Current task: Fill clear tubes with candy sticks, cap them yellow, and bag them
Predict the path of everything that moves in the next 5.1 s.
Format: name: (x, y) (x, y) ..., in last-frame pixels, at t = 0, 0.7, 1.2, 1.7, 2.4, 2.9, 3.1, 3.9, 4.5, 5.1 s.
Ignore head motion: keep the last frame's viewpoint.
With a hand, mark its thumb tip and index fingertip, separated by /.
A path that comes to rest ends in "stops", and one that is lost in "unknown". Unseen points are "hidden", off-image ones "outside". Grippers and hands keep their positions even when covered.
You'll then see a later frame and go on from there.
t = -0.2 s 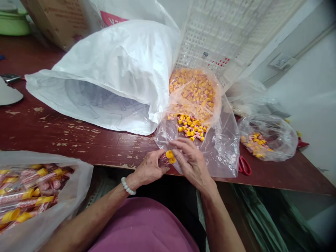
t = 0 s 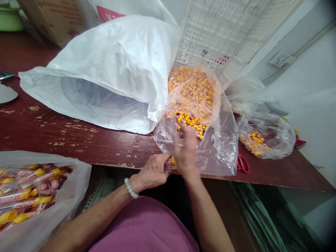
bunch of clear tubes: (169, 165) (159, 155) (163, 159) (167, 168) (159, 159) (160, 160) (161, 161) outside hidden hidden
candy stick with yellow cap: (165, 154) (157, 151) hidden hidden (159, 154) (159, 155) (160, 156) hidden hidden hidden
candy stick with yellow cap: hidden (196, 136) (163, 154) (159, 154) (153, 154) (153, 154) (154, 155) hidden hidden hidden
left hand: (168, 171)/(170, 168) (168, 166)/(166, 162) (170, 168)/(170, 158) (167, 172)/(170, 171) (167, 166)/(169, 158) (168, 169)/(170, 163) (166, 173)/(170, 165) outside (34, 136)/(37, 130) (118, 113)/(113, 115)
right hand: (175, 136)/(176, 127) (194, 137)/(195, 134) (172, 161)/(162, 152) (172, 138)/(174, 127) (153, 176)/(163, 147) (153, 178)/(165, 148) (155, 178)/(163, 150) (166, 157)/(167, 149) (166, 155)/(165, 150) (162, 151)/(160, 147)

